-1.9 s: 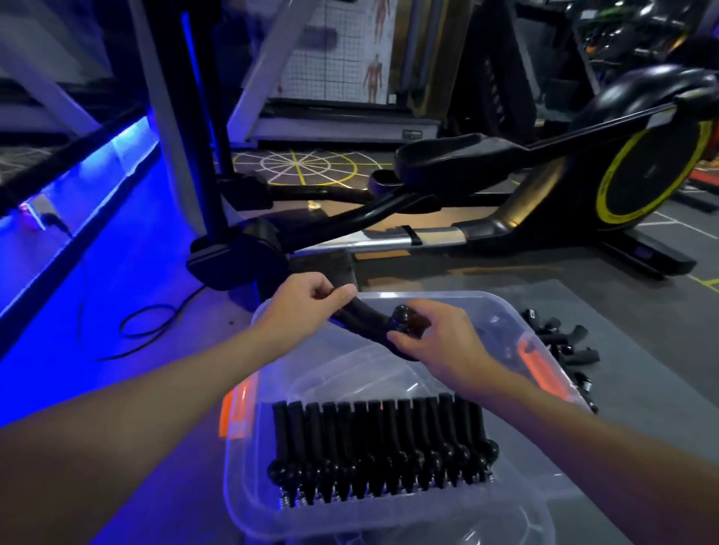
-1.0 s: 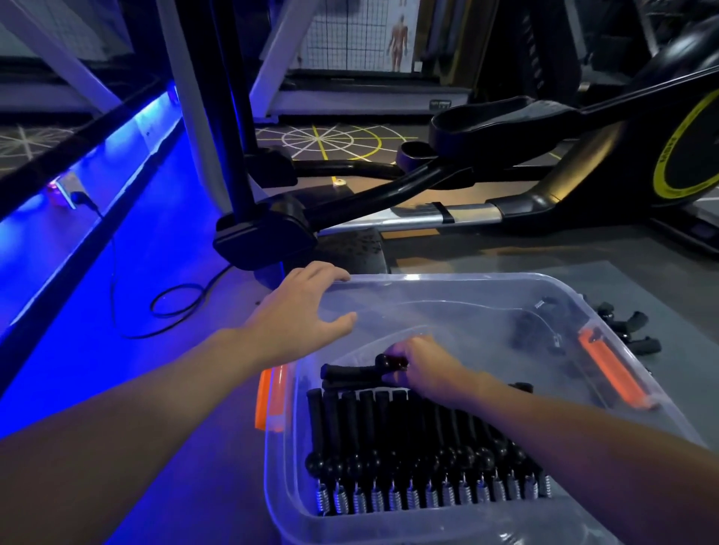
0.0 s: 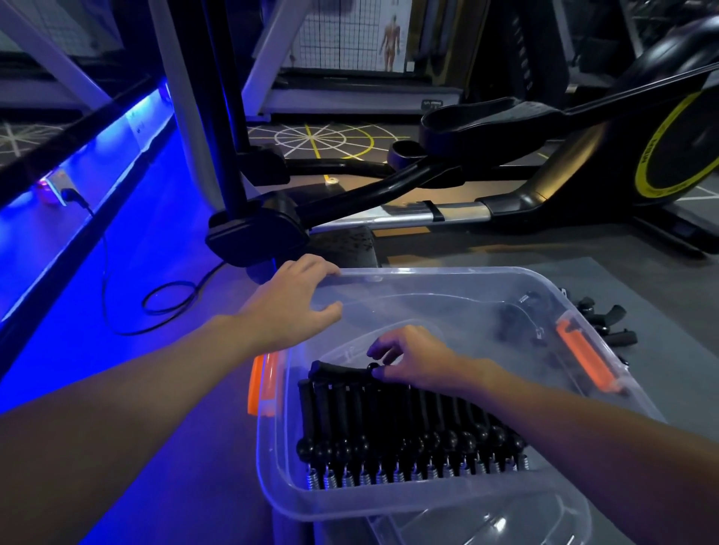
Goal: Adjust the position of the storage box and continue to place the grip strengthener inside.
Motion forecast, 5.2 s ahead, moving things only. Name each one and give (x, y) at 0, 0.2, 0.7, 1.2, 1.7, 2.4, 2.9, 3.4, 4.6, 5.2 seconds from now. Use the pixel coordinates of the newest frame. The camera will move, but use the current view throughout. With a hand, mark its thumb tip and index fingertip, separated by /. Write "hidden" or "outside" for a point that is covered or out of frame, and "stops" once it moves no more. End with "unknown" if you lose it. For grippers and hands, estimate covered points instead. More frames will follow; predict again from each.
black grip strengthener: (626, 370) (626, 370) (626, 370) (597, 369) (588, 371) (702, 318) (616, 300) (490, 339) (404, 324) (355, 358)
left hand: (341, 303)/(341, 274) (353, 296)/(350, 268) (561, 315)/(545, 295) (634, 366)/(601, 329) (633, 369)/(605, 334) (658, 334)/(623, 316) (559, 294)/(558, 266) (454, 281)/(456, 250) (365, 291)/(362, 255) (313, 332)/(297, 279)
right hand: (372, 372)/(370, 358) (400, 359)/(398, 344) (650, 322)/(634, 313) (598, 384)/(620, 378) (610, 391)/(631, 383) outside (660, 277)/(689, 236) (518, 310)/(528, 251) (429, 324)/(421, 308) (379, 355)/(371, 342)

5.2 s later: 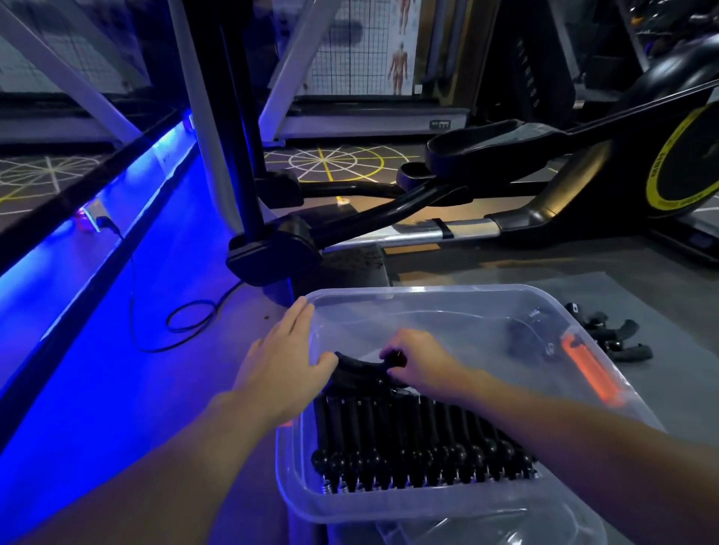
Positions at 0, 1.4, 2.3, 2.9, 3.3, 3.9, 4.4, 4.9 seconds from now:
black grip strengthener: (367, 373) (373, 377) (368, 381) (402, 381) stops
black grip strengthener: (577, 330) (577, 330) (577, 330) (577, 330) (577, 330) (563, 328) (584, 324) (695, 259)
left hand: (327, 347)/(312, 298) (326, 352)/(321, 315) (335, 351)/(330, 311) (482, 317)/(473, 279) (631, 354)/(596, 314) (642, 371)/(600, 322) (633, 369)/(598, 322) (617, 298)/(602, 263)
right hand: (390, 369)/(382, 357) (390, 388)/(394, 364) (391, 392)/(386, 360) (545, 304)/(532, 301) (644, 350)/(640, 352) (549, 350)/(562, 342) (584, 335)/(587, 331) (718, 271)/outside

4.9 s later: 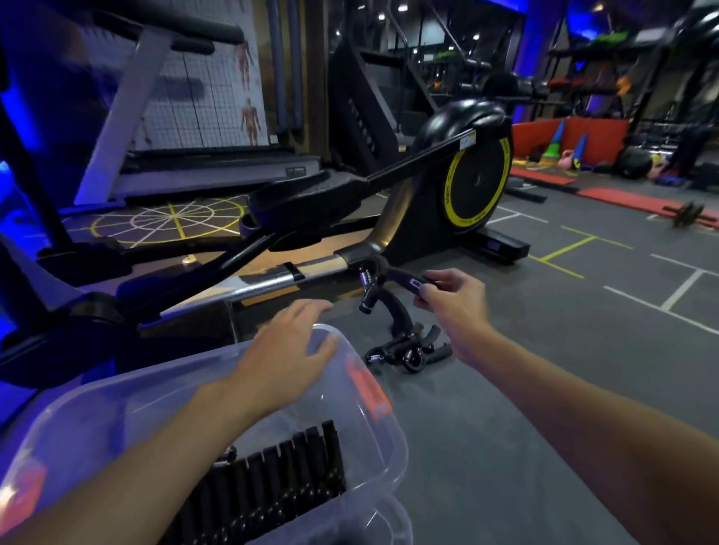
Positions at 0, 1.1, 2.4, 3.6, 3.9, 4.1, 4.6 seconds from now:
black grip strengthener: (388, 288) (238, 370) (204, 429) (215, 418) (241, 423) (252, 423) (275, 438)
left hand: (338, 331)/(334, 301) (213, 354)/(218, 324) (231, 382)/(219, 382) (211, 402)/(212, 388) (204, 397)/(207, 353) (210, 400)/(212, 351) (219, 398)/(217, 345)
right hand: (420, 289)/(422, 277) (326, 348)/(319, 349) (238, 380)/(218, 379) (263, 396)/(257, 388) (279, 404)/(276, 394) (284, 412)/(283, 402) (301, 427)/(298, 417)

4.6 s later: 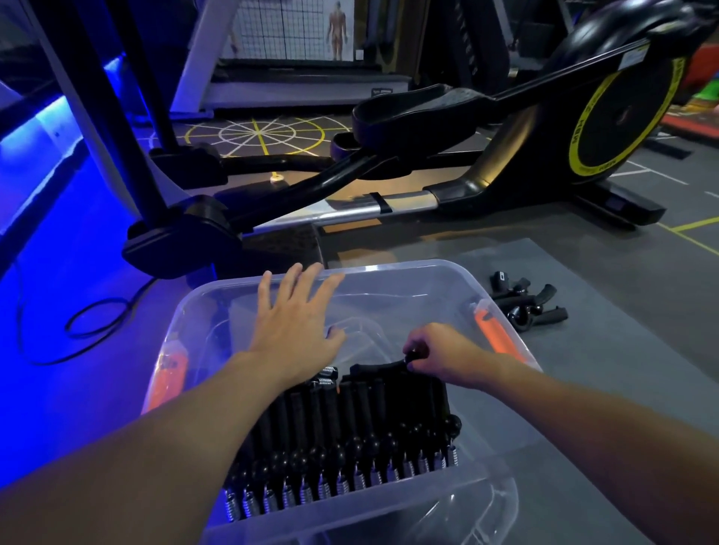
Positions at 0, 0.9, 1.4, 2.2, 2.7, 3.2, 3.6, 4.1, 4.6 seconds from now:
black grip strengthener: (513, 301) (513, 301) (507, 301) (498, 301) (508, 295) (548, 262) (509, 299) (490, 344) (460, 321)
left hand: (339, 320)/(340, 265) (346, 314)/(342, 267) (466, 287)/(451, 246) (518, 311)/(474, 260) (517, 310)/(474, 261) (482, 287)/(474, 254) (464, 289)/(465, 232) (445, 296)/(455, 233) (422, 298)/(420, 274)
right hand: (409, 365)/(405, 354) (409, 380)/(405, 350) (509, 276)/(504, 288) (481, 308)/(493, 306) (510, 302)/(510, 298) (570, 256)/(570, 251) (534, 306)/(527, 293) (526, 343)/(504, 338) (497, 328)/(490, 300)

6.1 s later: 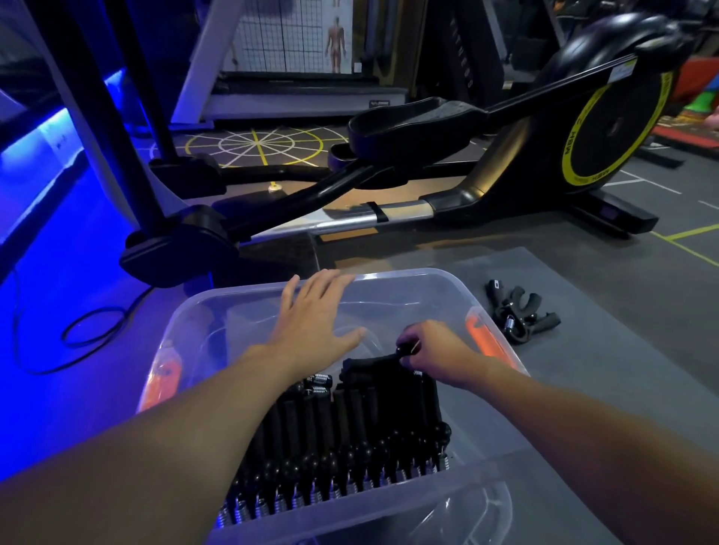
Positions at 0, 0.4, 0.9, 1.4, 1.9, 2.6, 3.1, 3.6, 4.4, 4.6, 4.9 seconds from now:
black grip strengthener: (528, 324) (528, 324) (528, 324) (528, 324) (528, 324) (528, 324) (528, 324) (526, 325) (527, 317) (529, 302) (521, 242)
left hand: (366, 324)/(354, 270) (364, 324)/(353, 271) (361, 324)/(354, 272) (349, 326)/(354, 272) (348, 327)/(353, 273) (365, 307)/(369, 262) (502, 320)/(488, 287) (523, 333)/(484, 285) (509, 330)/(485, 293) (503, 327)/(493, 297) (475, 297)/(472, 256)
right hand: (404, 362)/(399, 353) (400, 365)/(398, 348) (401, 368)/(392, 346) (400, 371)/(388, 348) (399, 372)/(389, 348) (422, 305)/(407, 305) (555, 334)/(547, 335) (508, 340)/(516, 333) (535, 329)/(550, 325) (538, 312)/(561, 306) (544, 253)/(579, 245)

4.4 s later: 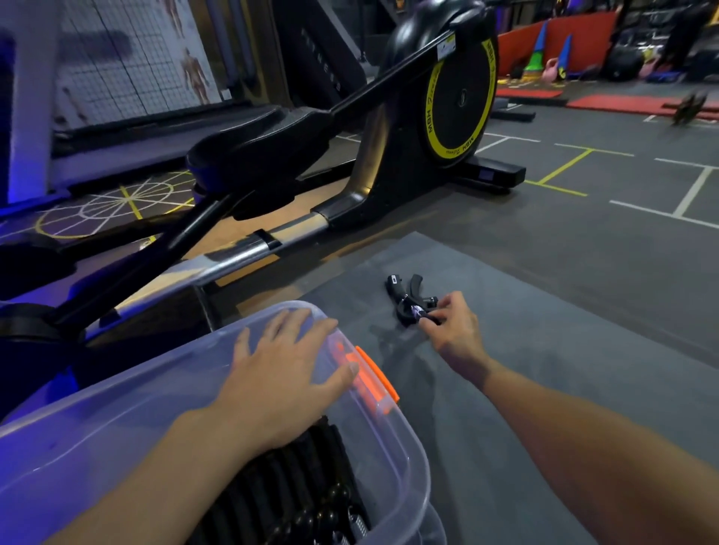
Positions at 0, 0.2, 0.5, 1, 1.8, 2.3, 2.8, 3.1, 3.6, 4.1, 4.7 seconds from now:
black grip strengthener: (418, 310) (406, 300) (338, 254) (93, 381) outside outside outside outside outside outside outside
left hand: (356, 359)/(339, 315) (343, 360)/(338, 322) (277, 348)/(272, 293) (75, 377)/(42, 297) (22, 423)/(7, 386) (47, 523)/(67, 485) outside/(84, 533) outside/(99, 532) (95, 509)/(56, 412) (89, 499)/(49, 408) (178, 398)/(161, 337)
right hand: (425, 321)/(438, 313) (413, 308)/(431, 296) (361, 261)/(390, 241) (197, 362)/(248, 324) (109, 483)/(104, 472) (179, 475)/(184, 469) (188, 517)/(192, 510) (203, 526)/(201, 522) outside/(201, 518) outside/(183, 533) (232, 423)/(223, 420)

